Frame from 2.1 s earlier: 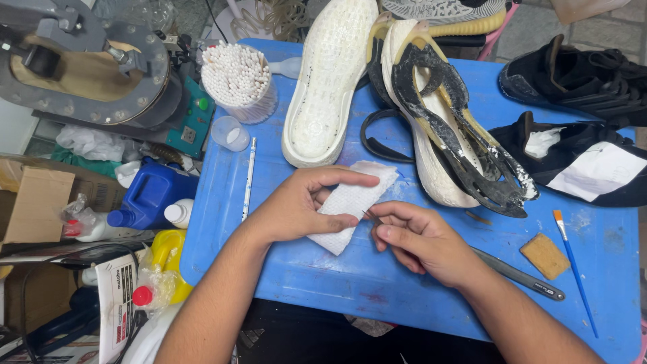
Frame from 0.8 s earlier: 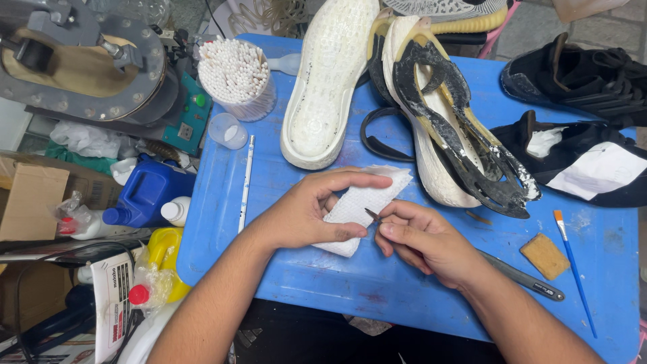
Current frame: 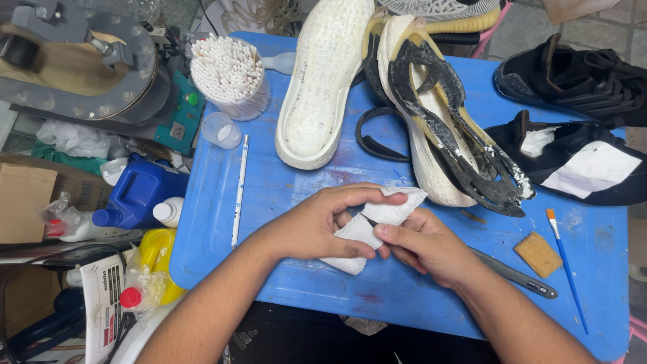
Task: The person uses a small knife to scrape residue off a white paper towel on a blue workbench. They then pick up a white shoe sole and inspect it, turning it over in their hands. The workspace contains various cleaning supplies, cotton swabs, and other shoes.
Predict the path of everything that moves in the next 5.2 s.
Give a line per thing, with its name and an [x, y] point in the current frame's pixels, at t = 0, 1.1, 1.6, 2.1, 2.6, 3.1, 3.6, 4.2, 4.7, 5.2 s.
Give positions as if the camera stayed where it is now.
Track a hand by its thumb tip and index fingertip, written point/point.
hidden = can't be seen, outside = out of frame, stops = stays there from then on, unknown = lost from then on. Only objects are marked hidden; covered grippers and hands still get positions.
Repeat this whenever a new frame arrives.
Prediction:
white paper towel: [368, 226] [431, 163] [498, 152] [541, 145] [571, 140] stops
red-handled thread snips: [373, 223] [377, 237] [408, 239] [400, 247] [454, 259] stops
black and tan sole frame: [452, 123] [452, 123] [452, 123] [452, 123] [473, 127] [407, 155] [353, 149] [361, 141] stops
white shoe sole with black heel rim: [425, 123] [425, 123] [425, 123] [425, 123] [425, 123] [437, 111] [471, 113] [545, 141] [558, 151] [552, 161]
left hand: [370, 259]/[399, 199] [425, 200]/[431, 155] [558, 110]/[556, 110] [532, 133]/[548, 129] [444, 175]/[475, 152] [383, 146]/[412, 141] [299, 191]/[336, 173] [442, 180]/[443, 147] [473, 239]/[482, 216] [457, 233]/[460, 227]
right hand: [382, 226]/[379, 241] [364, 248]/[345, 225] [363, 251]/[349, 232] [385, 268]/[372, 237] [482, 260]/[504, 249] [429, 204]/[468, 166] [460, 232]/[500, 213] [556, 305]/[612, 214] [551, 219]/[513, 157] [553, 232]/[524, 166]

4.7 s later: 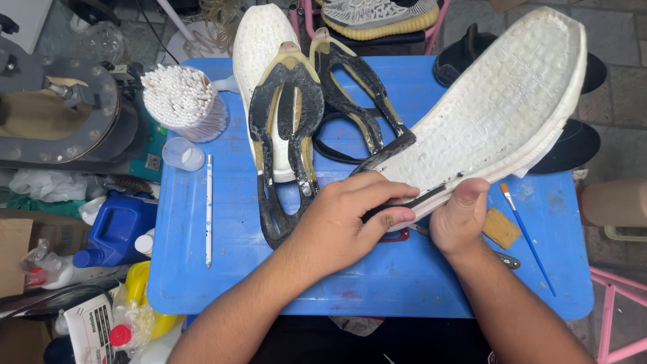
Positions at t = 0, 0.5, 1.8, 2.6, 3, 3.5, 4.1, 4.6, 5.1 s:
white shoe sole with black heel rim: [475, 126] [475, 137] [373, 116] [395, 140] [401, 183] [415, 188] [416, 191] [423, 210] [418, 229]
left hand: [409, 217]/[414, 195] [403, 215]/[408, 209] [381, 189]/[383, 147] [423, 207]/[420, 199] [480, 191]/[483, 188] [443, 189]/[438, 184] [392, 174]/[399, 165] [388, 217]/[381, 185] [387, 170]/[352, 193]
right hand: [481, 189]/[450, 138] [483, 201]/[461, 146] [370, 212]/[417, 171] [402, 229]/[500, 146] [473, 236]/[515, 143] [475, 201]/[471, 121] [518, 186]/[484, 105] [497, 143]/[455, 115] [445, 166]/[434, 115]

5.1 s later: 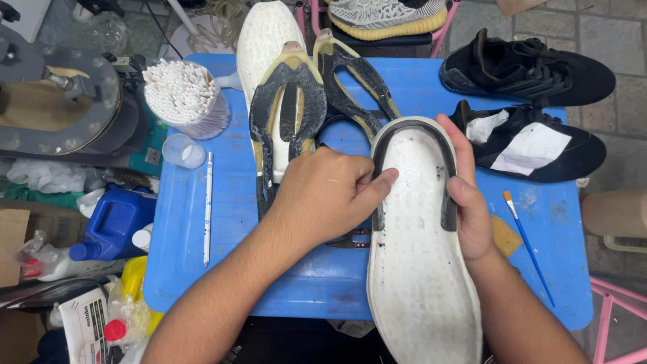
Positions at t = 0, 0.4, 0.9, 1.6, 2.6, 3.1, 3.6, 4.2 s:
white shoe sole with black heel rim: [420, 238] [418, 236] [402, 205] [377, 157] [420, 143] [408, 148] stops
left hand: [391, 177]/[355, 199] [393, 191]/[360, 202] [402, 200]/[382, 116] [327, 135]/[353, 114] [374, 167]/[375, 152] [360, 163]/[361, 155] [375, 166]/[371, 152] [360, 152]/[361, 152]
right hand: [451, 177]/[440, 123] [454, 179]/[439, 123] [428, 188]/[436, 149] [409, 203]/[420, 181] [426, 226]/[459, 171] [415, 219]/[447, 170] [422, 220]/[455, 169] [429, 209]/[454, 155]

